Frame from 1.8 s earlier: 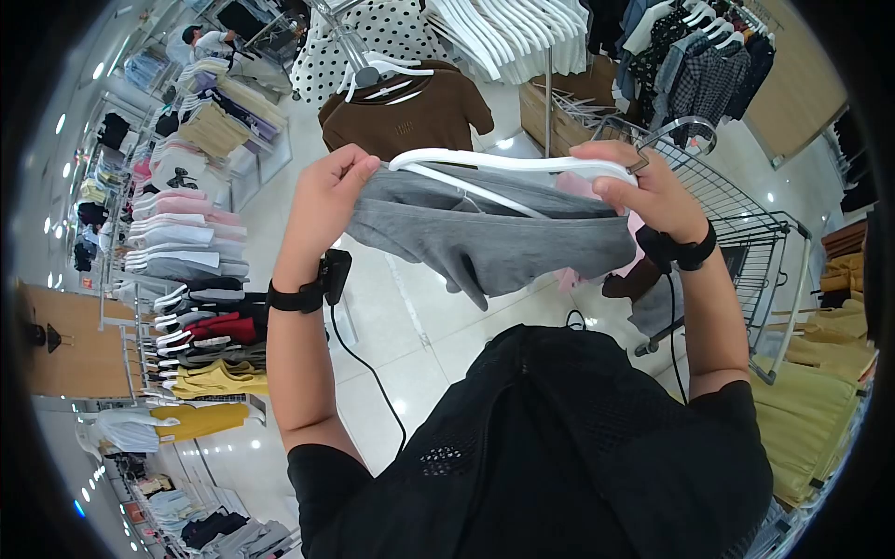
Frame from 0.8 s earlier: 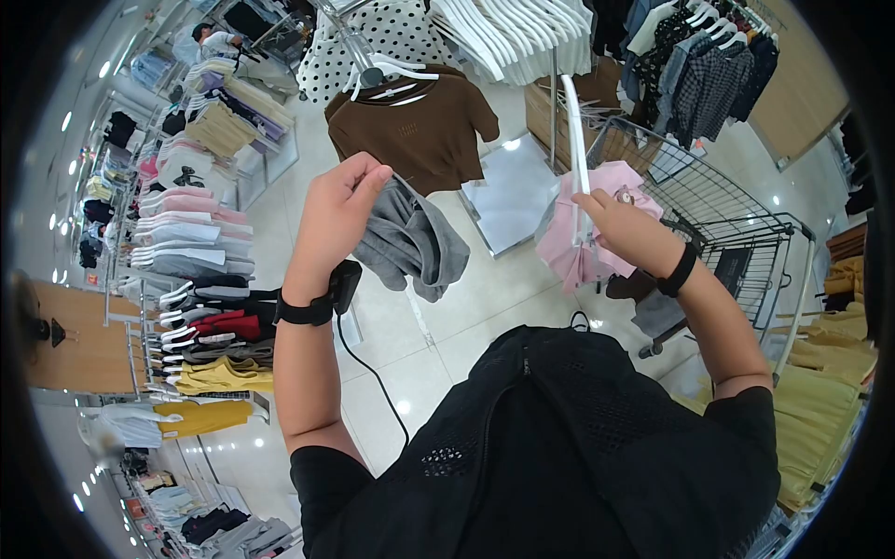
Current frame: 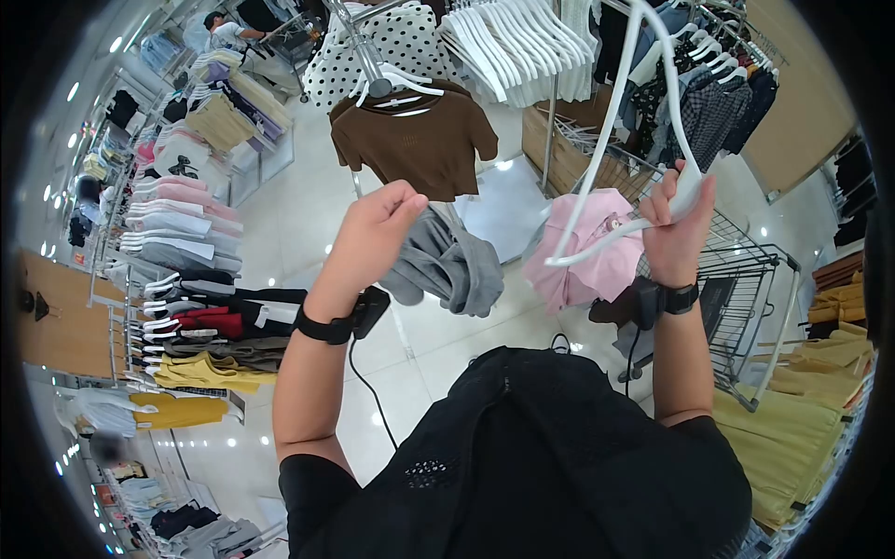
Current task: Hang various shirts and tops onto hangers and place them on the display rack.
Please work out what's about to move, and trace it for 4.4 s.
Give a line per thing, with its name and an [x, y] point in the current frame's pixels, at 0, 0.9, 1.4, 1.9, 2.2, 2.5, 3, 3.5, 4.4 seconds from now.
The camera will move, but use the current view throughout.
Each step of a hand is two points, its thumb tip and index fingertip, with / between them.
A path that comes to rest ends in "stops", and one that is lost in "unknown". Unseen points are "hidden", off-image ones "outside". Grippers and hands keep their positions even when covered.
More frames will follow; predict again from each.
gray T-shirt: [445, 263] [463, 287] [454, 285] [404, 287] [404, 289] [425, 291] [449, 291] [452, 281] [470, 301]
white hanger: [646, 147] [489, 263] [464, 231] [442, 214] [450, 217] [470, 228] [441, 253] [431, 222] [444, 264]
left hand: [426, 199]/[416, 216] [448, 230]/[434, 235] [449, 239]/[437, 230] [384, 230]/[381, 220] [398, 236]/[392, 223] [406, 249]/[403, 229] [383, 276]/[379, 258] [378, 261]/[372, 252] [403, 283]/[393, 267]
right hand: [703, 171]/[671, 158] [488, 249]/[490, 248] [474, 208]/[473, 209] [529, 251]/[529, 244] [482, 262]/[483, 253] [470, 251]/[476, 241] [572, 225]/[558, 221] [558, 220]/[540, 187] [512, 275]/[496, 247]

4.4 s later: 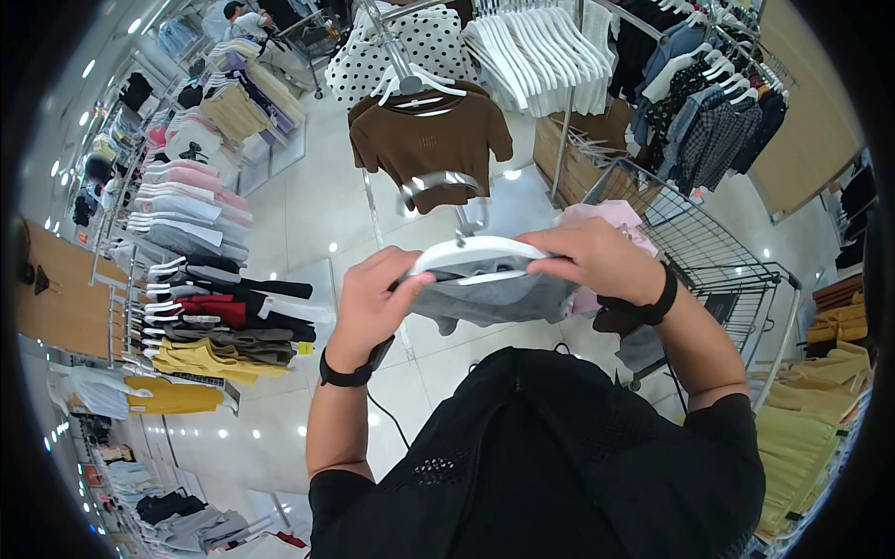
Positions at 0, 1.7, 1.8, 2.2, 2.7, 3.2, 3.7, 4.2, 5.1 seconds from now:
gray T-shirt: [487, 298] [446, 249] [450, 235] [436, 178] [399, 153] [433, 161] stops
white hanger: [475, 254] [454, 176] [453, 162] [419, 109] [406, 93] [422, 98] stops
gray T-shirt: [639, 348] [639, 348] [639, 348] [639, 348] [639, 348] [639, 348] [639, 348] [657, 337] [636, 352]
left hand: [428, 273]/[418, 258] [422, 452]/[421, 453] [427, 469]/[426, 468] [410, 356]/[415, 356] [425, 378]/[428, 381] [424, 367]/[425, 368] [437, 345]/[440, 347] [465, 393]/[465, 393] [664, 349]/[670, 331]
right hand: [535, 271]/[520, 243] [514, 191]/[517, 180] [511, 175]/[514, 165] [469, 114]/[470, 107] [449, 99]/[445, 89] [519, 291]/[515, 283] [586, 388]/[588, 392] [705, 329]/[705, 336] [702, 374]/[701, 370]

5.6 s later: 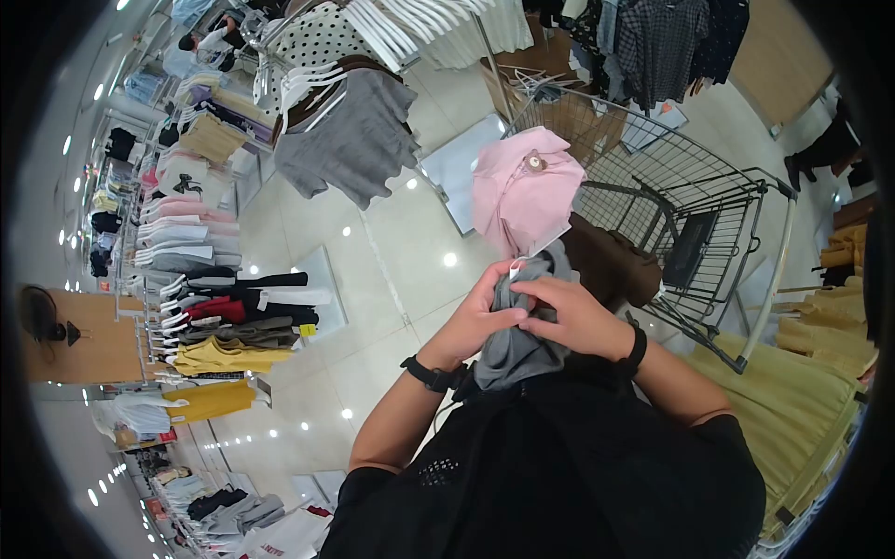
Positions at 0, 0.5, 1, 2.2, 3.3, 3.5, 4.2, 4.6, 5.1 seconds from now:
gray T-shirt: [522, 328] [454, 279] [393, 222] [398, 334] [381, 248] [390, 235] [380, 234] [367, 232] [352, 305]
white hanger: hidden hidden hidden hidden [399, 12] [393, 15] [444, 42] [391, 44] [290, 260]
left hand: [521, 311]/[525, 261] [361, 315]/[359, 271] [236, 301]/[241, 291] [292, 378]/[279, 373] [341, 229]/[330, 240] [339, 212]/[332, 222] [316, 199]/[311, 197] [287, 226]/[281, 222] [239, 301]/[232, 295]
right hand: [528, 318]/[514, 283] [427, 276]/[423, 262] [329, 239]/[330, 221] [413, 324]/[425, 315] [408, 24]/[414, 16] [409, 26]/[419, 21] [464, 67]/[471, 70] [419, 82]/[424, 77] [333, 219]/[319, 258]

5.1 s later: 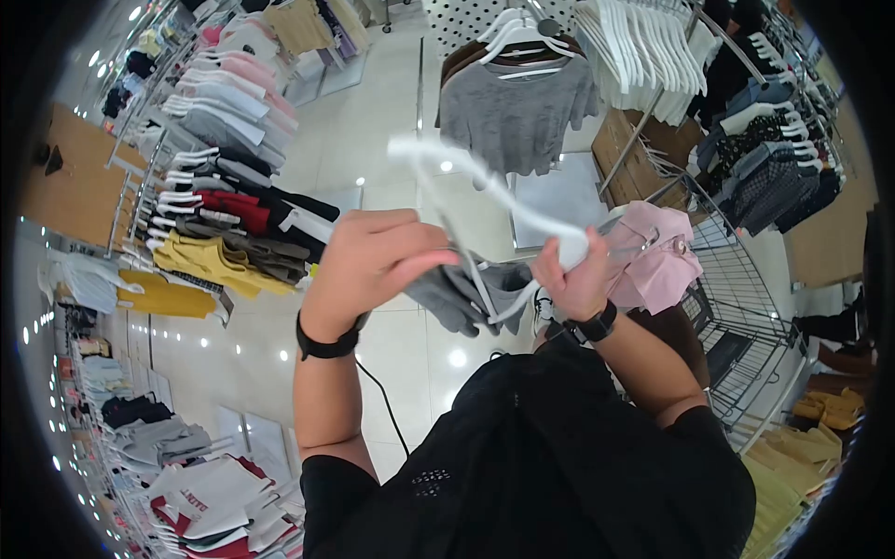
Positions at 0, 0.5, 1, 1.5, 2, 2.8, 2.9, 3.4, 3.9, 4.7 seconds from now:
gray T-shirt: [468, 295] [376, 385] [398, 377] [444, 339] [506, 257] [561, 116] [549, 91] [513, 86] [483, 78] [499, 106]
white hanger: [510, 231] [594, 169] [520, 206] [516, 287] [552, 243] [569, 111] [575, 105] [529, 63] [526, 60] [534, 65]
left hand: [451, 260]/[439, 244] [392, 361]/[378, 337] [377, 374]/[358, 350] [348, 323]/[328, 310] [476, 257]/[467, 243] [544, 107]/[544, 89] [554, 98]/[553, 81] [499, 59]/[494, 53] [491, 59]/[493, 51] [492, 62]/[496, 52]
right hand: [594, 219]/[556, 252] [637, 153]/[604, 193] [557, 198]/[523, 248] [569, 239]/[553, 262] [566, 230]/[560, 238] [591, 145]/[588, 137] [590, 138]/[588, 134] [568, 90]/[569, 83] [519, 134]/[520, 135] [569, 131]/[565, 131]

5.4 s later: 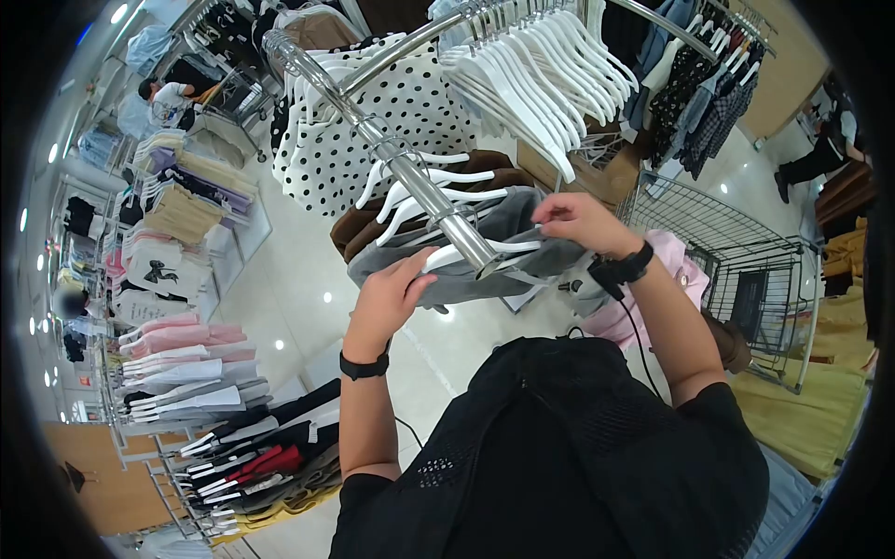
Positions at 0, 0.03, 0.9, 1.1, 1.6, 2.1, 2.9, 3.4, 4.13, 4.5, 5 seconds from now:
gray T-shirt: [482, 281] [483, 281] [481, 288] [483, 286] [472, 291] [474, 289] [468, 290] stops
white hanger: [475, 254] [475, 254] [480, 255] [485, 252] [481, 249] [486, 249] [478, 252] [463, 263] [481, 257] [467, 257] [447, 254]
left hand: [434, 275]/[432, 245] [434, 275]/[432, 246] [429, 281]/[418, 267] [433, 282]/[422, 266] [427, 284]/[420, 262] [428, 286]/[422, 263] [431, 289]/[424, 267] [434, 295]/[428, 271] [411, 298]/[403, 279] [398, 302]/[397, 293] [393, 300]/[395, 297]
right hand: [543, 229]/[537, 221] [537, 226]/[532, 218] [568, 250]/[568, 228] [566, 248]/[565, 231] [579, 242]/[579, 231] [583, 227]/[578, 226] [565, 223]/[569, 221] [525, 249]/[532, 241] [573, 247]/[574, 229] [587, 239]/[588, 233] [576, 218]/[577, 222]

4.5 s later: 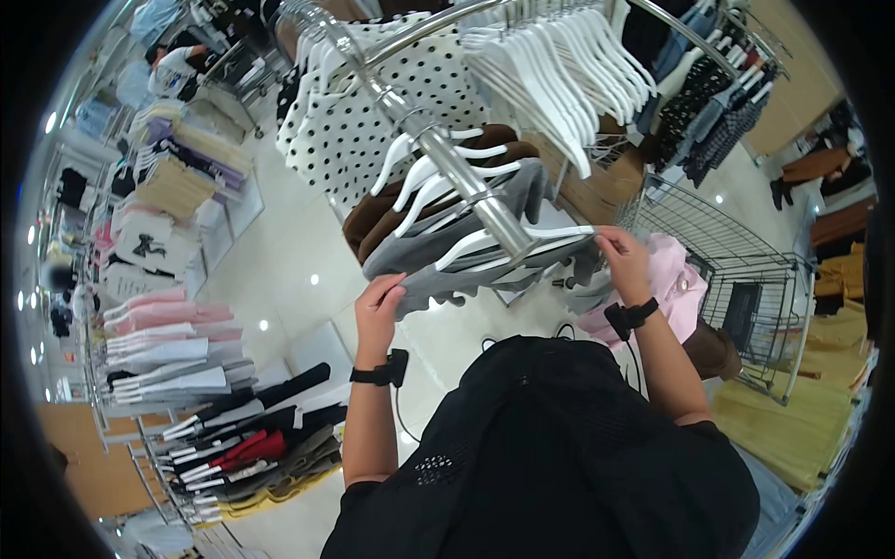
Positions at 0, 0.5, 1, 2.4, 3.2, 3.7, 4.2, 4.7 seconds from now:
gray T-shirt: [482, 279] [476, 281] [469, 277] [472, 280] [466, 285] [470, 281] [457, 282] [461, 290]
white hanger: [503, 240] [486, 235] [486, 235] [486, 235] [486, 235] [486, 235] [486, 235] [446, 251]
right hand: [598, 235]/[599, 230] [589, 214]/[589, 217] [582, 204]/[585, 186] [569, 215]/[566, 204] [555, 200]/[560, 193] [556, 212]/[551, 185] [565, 212]/[556, 190] [560, 216]/[550, 199]

